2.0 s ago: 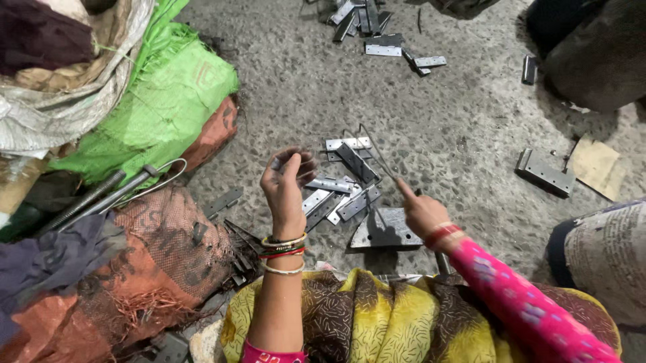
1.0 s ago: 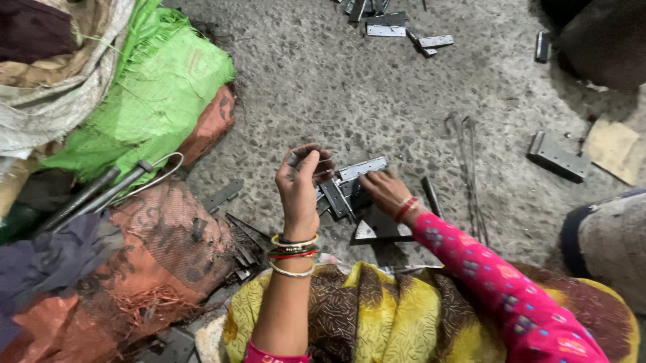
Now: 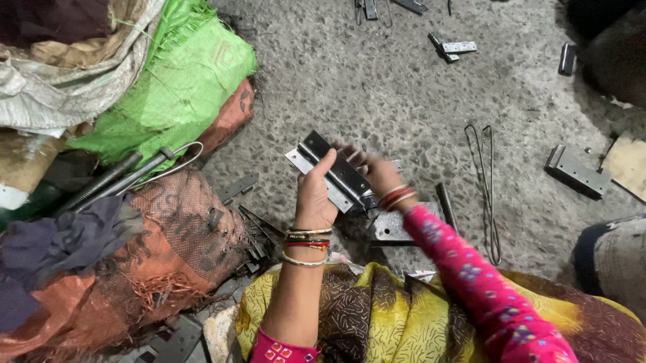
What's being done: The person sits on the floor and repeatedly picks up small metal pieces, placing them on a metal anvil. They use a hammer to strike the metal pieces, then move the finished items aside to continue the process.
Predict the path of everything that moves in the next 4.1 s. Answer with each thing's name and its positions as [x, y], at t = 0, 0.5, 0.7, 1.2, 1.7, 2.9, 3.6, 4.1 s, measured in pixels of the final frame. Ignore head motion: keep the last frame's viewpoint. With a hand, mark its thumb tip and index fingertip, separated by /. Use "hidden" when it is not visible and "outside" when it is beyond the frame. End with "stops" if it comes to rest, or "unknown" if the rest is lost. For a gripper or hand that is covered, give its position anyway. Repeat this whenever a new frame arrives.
stack of metal hinges: [329, 173] [315, 171] [312, 174] [335, 179] [323, 176] [325, 151] [337, 172] [334, 178]
left hand: [334, 149]/[340, 144] [321, 148]/[326, 144] [332, 150]/[330, 150] [340, 156]/[337, 149] [327, 147]/[340, 146] [327, 146]/[337, 132] [338, 153]/[344, 150] [332, 160]/[336, 153]
right hand: [358, 171]/[359, 161] [363, 183]/[367, 179] [378, 158]/[381, 152] [386, 162]/[379, 157] [364, 153]/[350, 141] [385, 178]/[381, 171] [380, 175]/[381, 170] [413, 228]/[406, 206]

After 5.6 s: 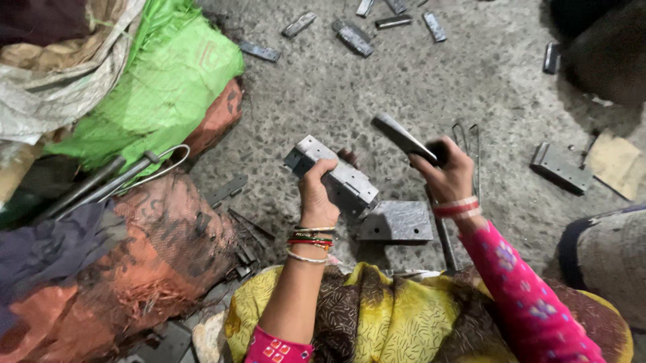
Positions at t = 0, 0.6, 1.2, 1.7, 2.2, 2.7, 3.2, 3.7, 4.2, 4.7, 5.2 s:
thick metal striking rod: [445, 237] [445, 237] [445, 237] [445, 237] [445, 237] [453, 220] [595, 162] [597, 200] [468, 236] [467, 225] [465, 228]
stack of metal hinges: [333, 177] [339, 180] [339, 179] [336, 174] [358, 188] [416, 216] [413, 218] [413, 220] [409, 213] stops
open silver hinge: [404, 139] [394, 212] [451, 111] stops
left hand: [331, 161]/[334, 155] [339, 162]/[346, 157] [333, 154]/[347, 150] [330, 152]/[336, 147] [366, 169]/[364, 171] [427, 224]/[414, 199] [425, 228]/[414, 202] [423, 228]/[412, 205] [420, 226]/[406, 200] [417, 225]/[407, 205] [417, 223]/[409, 198]
right hand: [413, 161]/[420, 154] [407, 234]/[409, 222] [385, 147]/[387, 147] [358, 185]/[357, 173] [384, 203]/[382, 188] [439, 250]/[446, 245] [521, 201]/[510, 202] [512, 230]/[498, 225] [443, 252]/[439, 249] [436, 246]/[435, 245] [437, 239]/[444, 243]

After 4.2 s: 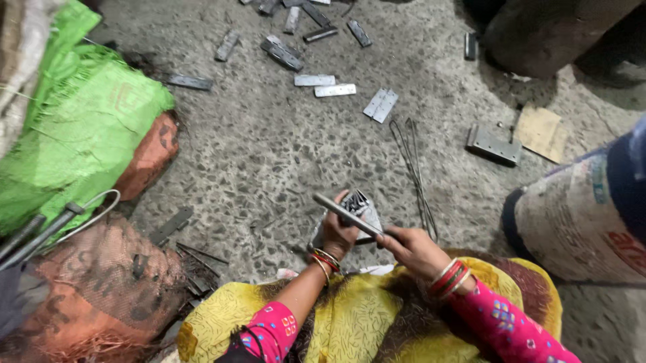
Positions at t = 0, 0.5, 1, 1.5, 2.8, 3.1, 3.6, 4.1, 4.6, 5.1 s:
thick metal striking rod: [353, 219] [353, 210] [348, 212] [353, 209] [370, 173] [400, 165] [460, 148] [542, 125] [492, 130] [477, 127]
right hand: [382, 237]/[380, 236] [375, 234]/[376, 233] [374, 227]/[383, 229] [383, 219]/[392, 217] [390, 206]/[402, 211] [385, 213]/[398, 211] [412, 213]/[412, 209] [428, 198]/[426, 196] [422, 204]/[420, 205] [425, 203]/[421, 203]

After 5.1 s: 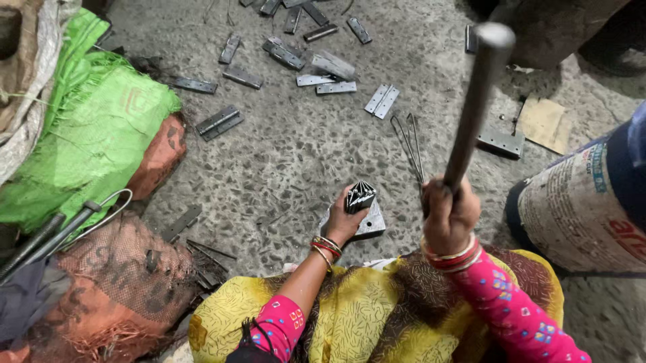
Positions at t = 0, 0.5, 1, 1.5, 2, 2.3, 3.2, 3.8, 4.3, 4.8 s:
bent wire hook tool: [413, 157] [413, 157] [413, 157] [413, 157] [413, 157] [413, 157] [413, 157] [413, 157] [436, 174] [435, 131]
thick metal striking rod: [472, 116] [453, 114] [476, 119] [417, 144] [402, 163] [410, 176] stops
stack of metal hinges: [359, 197] [359, 195] [358, 194] [356, 194] [339, 200] [337, 196] [355, 202] outside hidden hidden
folded grey steel hinge: hidden hidden hidden [374, 175] [374, 175] [369, 164] [383, 197] hidden hidden hidden
left hand: [367, 209]/[356, 185] [368, 209]/[357, 187] [369, 209]/[358, 187] [366, 206]/[358, 188] [349, 193]/[344, 189] [343, 188]/[340, 187] [360, 178]/[369, 183] [337, 174]/[346, 176] [319, 182]/[318, 177] [327, 176]/[326, 172]
right hand: [424, 194]/[420, 193] [428, 196]/[426, 201] [439, 190]/[438, 195] [425, 184]/[431, 193] [387, 180]/[399, 176] [372, 179]/[382, 177] [368, 213]/[364, 195] outside [437, 202]/[444, 198] [430, 159]/[438, 160]

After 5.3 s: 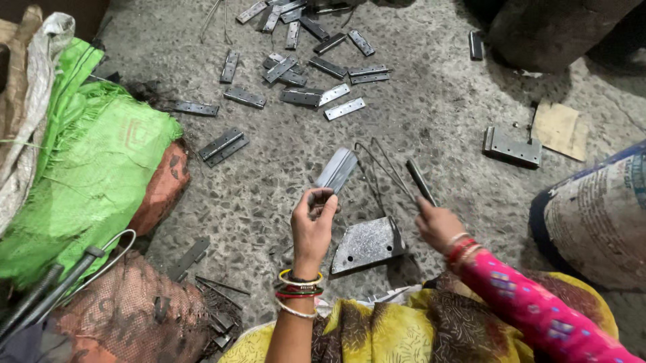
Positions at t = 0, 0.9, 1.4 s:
bent wire hook tool: [392, 173] [352, 144] [311, 63]
open silver hinge: [336, 169] [300, 145] [300, 145]
folded shiny silver hinge: [344, 108] [311, 132] [328, 167]
left hand: [334, 197]/[332, 193] [329, 188]/[326, 185] [315, 183]/[314, 183]
right hand: [418, 214]/[419, 194] [376, 187]/[380, 172] [318, 91]/[323, 88]

